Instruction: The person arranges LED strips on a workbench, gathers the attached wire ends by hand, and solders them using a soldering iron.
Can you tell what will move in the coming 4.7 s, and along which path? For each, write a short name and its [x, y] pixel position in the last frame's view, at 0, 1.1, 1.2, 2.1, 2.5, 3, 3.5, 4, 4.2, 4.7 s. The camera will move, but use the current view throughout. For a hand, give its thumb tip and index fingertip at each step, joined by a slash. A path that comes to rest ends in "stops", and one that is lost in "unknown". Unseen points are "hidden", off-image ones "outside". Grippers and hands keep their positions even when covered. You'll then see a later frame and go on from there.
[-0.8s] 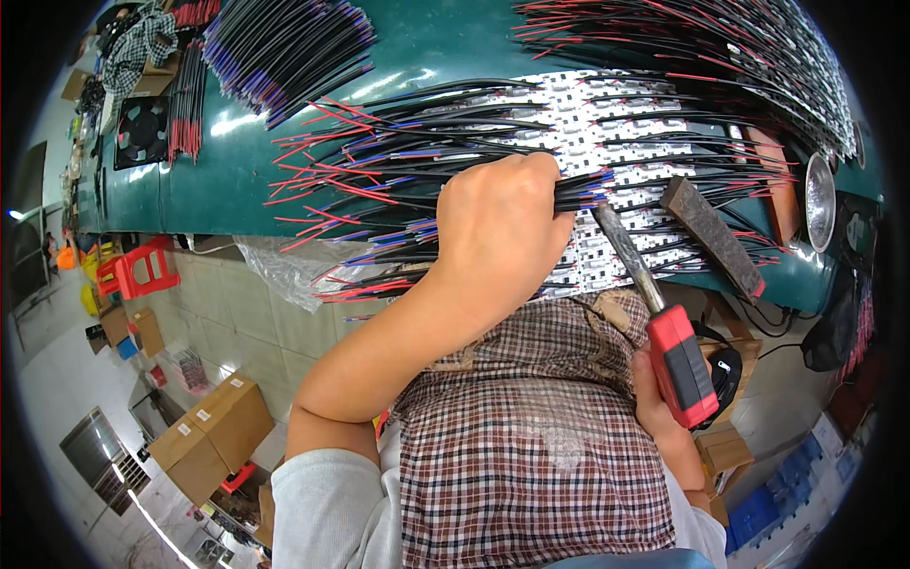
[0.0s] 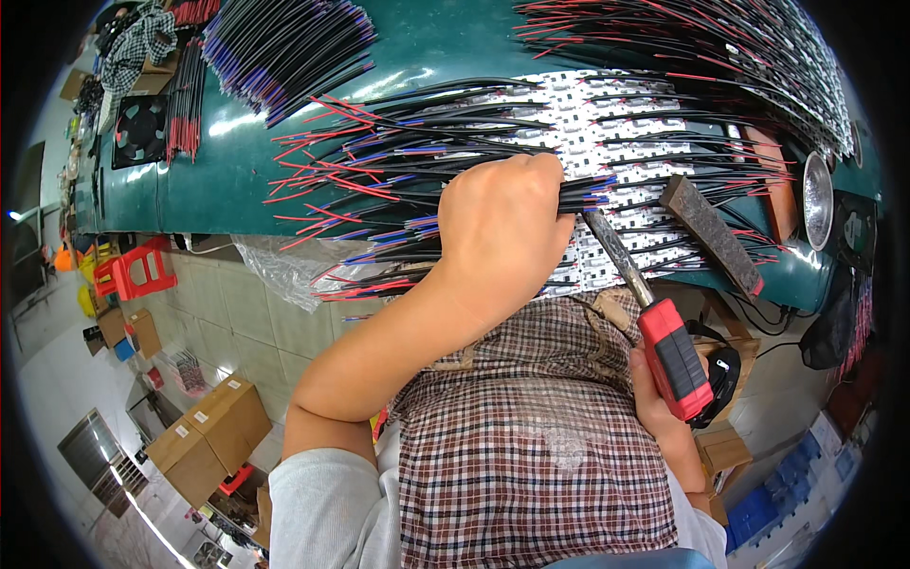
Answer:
red and black soldering iron: [657, 321] [687, 331] [686, 333] [659, 328] [655, 329] [666, 333] [658, 331] [654, 333] [671, 339] [684, 336]
small bundle of black wires with blue tips: [574, 195] [562, 158] [559, 157] [569, 214] [574, 210] [576, 203] [574, 200] [582, 206] [584, 205] [563, 174]
left hand: [554, 212]/[544, 185] [547, 175]/[544, 152] [548, 180]/[547, 148] [561, 218]/[544, 206] [563, 218]/[546, 209] [560, 212]/[546, 205] [557, 212]/[544, 202] [559, 221]/[550, 207] [558, 220]/[549, 206] [562, 194]/[547, 179]
right hand: [628, 355]/[639, 338] [640, 366]/[652, 353] [641, 368]/[653, 354] [627, 366]/[639, 350] [627, 364]/[640, 350] [630, 369]/[642, 352] [628, 369]/[640, 353] [625, 371]/[638, 354] [631, 374]/[643, 360] [641, 370]/[650, 360]

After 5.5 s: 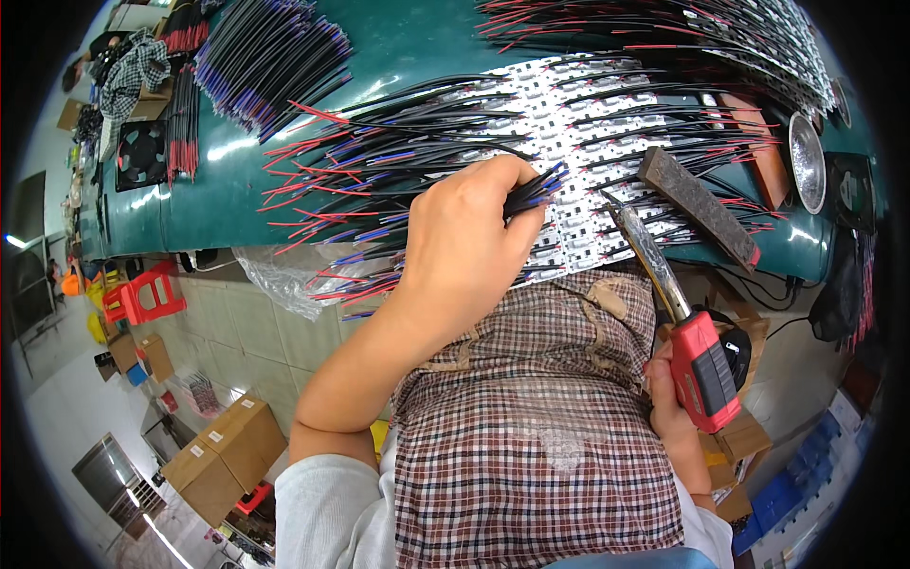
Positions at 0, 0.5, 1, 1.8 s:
red and black soldering iron: [688, 327] [667, 332] [656, 326] [660, 335]
small bundle of black wires with blue tips: [525, 196] [542, 227] [552, 221] [562, 218]
left hand: [533, 198]/[517, 189] [538, 236]/[524, 223] [540, 233]/[529, 220] [549, 233]/[532, 215]

